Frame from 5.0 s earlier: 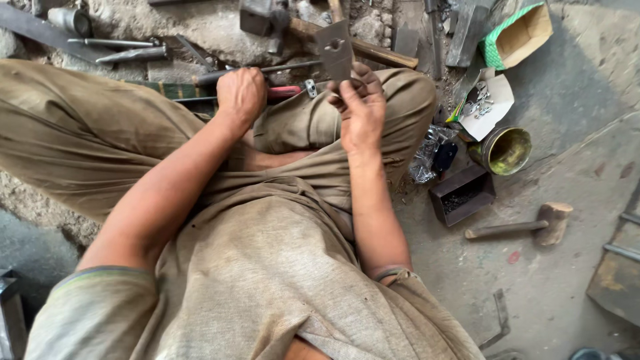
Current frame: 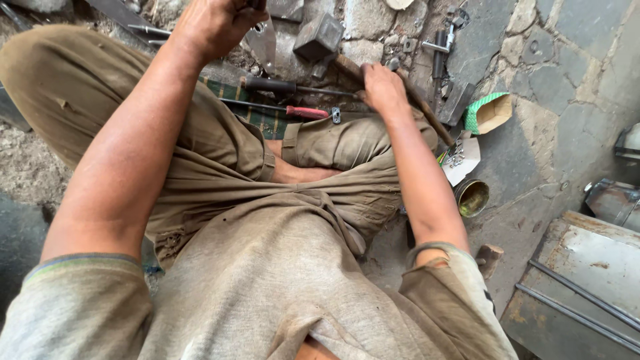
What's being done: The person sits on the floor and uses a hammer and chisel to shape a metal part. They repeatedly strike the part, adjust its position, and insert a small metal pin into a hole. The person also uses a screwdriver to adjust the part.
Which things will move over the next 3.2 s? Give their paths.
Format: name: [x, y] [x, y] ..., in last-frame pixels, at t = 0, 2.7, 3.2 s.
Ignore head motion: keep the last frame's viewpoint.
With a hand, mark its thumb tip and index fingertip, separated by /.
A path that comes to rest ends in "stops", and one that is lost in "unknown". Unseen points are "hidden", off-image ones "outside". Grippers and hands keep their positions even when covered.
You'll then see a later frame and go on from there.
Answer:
large ball-peen hammer: [358, 74] [356, 128] [359, 136]
right hand: [359, 92]/[367, 66] [355, 127]/[354, 141] [312, 50]/[337, 29]

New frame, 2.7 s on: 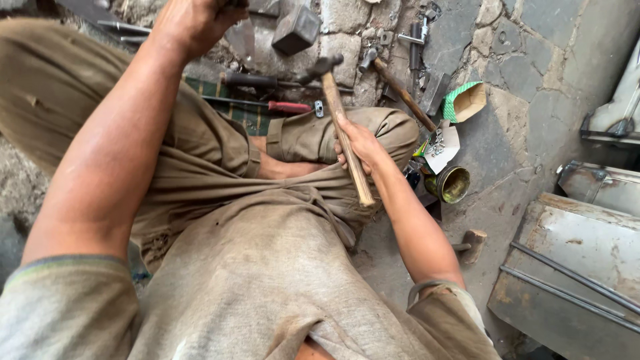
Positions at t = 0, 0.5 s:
right hand: [339, 119]/[339, 133] [292, 42]/[316, 20]

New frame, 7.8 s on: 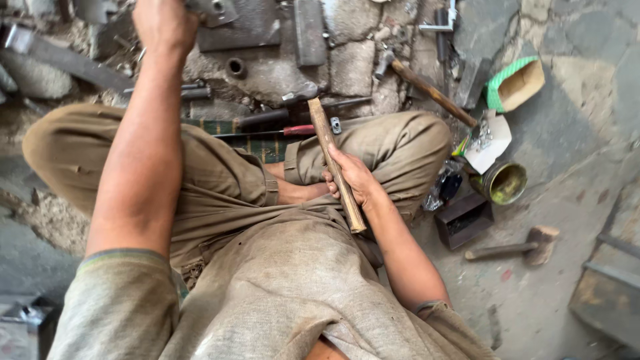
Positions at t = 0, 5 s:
large ball-peen hammer: [331, 155] [577, 147]
right hand: [332, 144]/[326, 159] [502, 155]/[478, 134]

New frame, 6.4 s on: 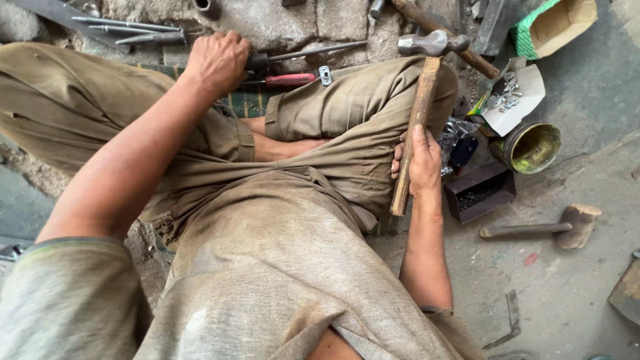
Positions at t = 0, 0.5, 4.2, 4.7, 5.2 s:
large ball-peen hammer: [418, 120] [418, 121] [382, 57] [360, 18] [380, 47]
black-handled screwdriver: [275, 58] [274, 32] stops
left hand: [241, 63]/[237, 55] [246, 62]/[248, 61] outside outside outside
right hand: [422, 125]/[405, 137] [419, 126]/[403, 138] [385, 88]/[371, 102] [360, 26]/[366, 39] [382, 72]/[379, 85]

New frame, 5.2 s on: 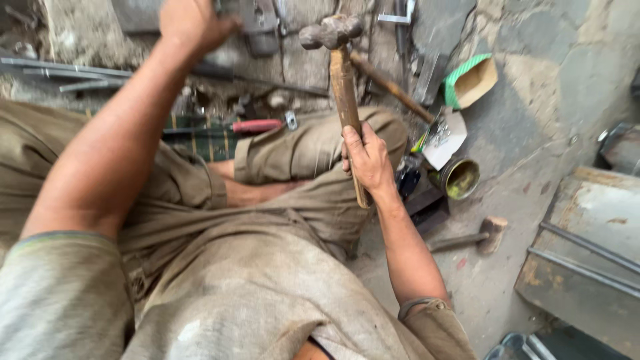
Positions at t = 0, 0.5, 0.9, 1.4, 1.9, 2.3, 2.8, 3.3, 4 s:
flat metal plate with hole: [255, 16] [261, 5] [261, 1] outside [265, 17] [262, 10] [259, 0] outside outside
large ball-peen hammer: [346, 105] [535, 73] outside [362, 17] [360, 14] [323, 14] [337, 12] [335, 34] [326, 26]
left hand: [240, 19]/[222, 4] [245, 17]/[232, 14] [247, 11]/[234, 9] [241, 2]/outside [245, 14]/outside [246, 11]/[233, 8] [242, 1]/[232, 1] outside outside/[232, 4]
right hand: [349, 128]/[346, 135] [441, 88]/[428, 48] [403, 38]/[391, 28] [373, 59]/[367, 55] [374, 59]/[366, 58] [342, 47]/[352, 45] [348, 46]/[346, 49] [343, 57]/[348, 55] [336, 51]/[345, 49]

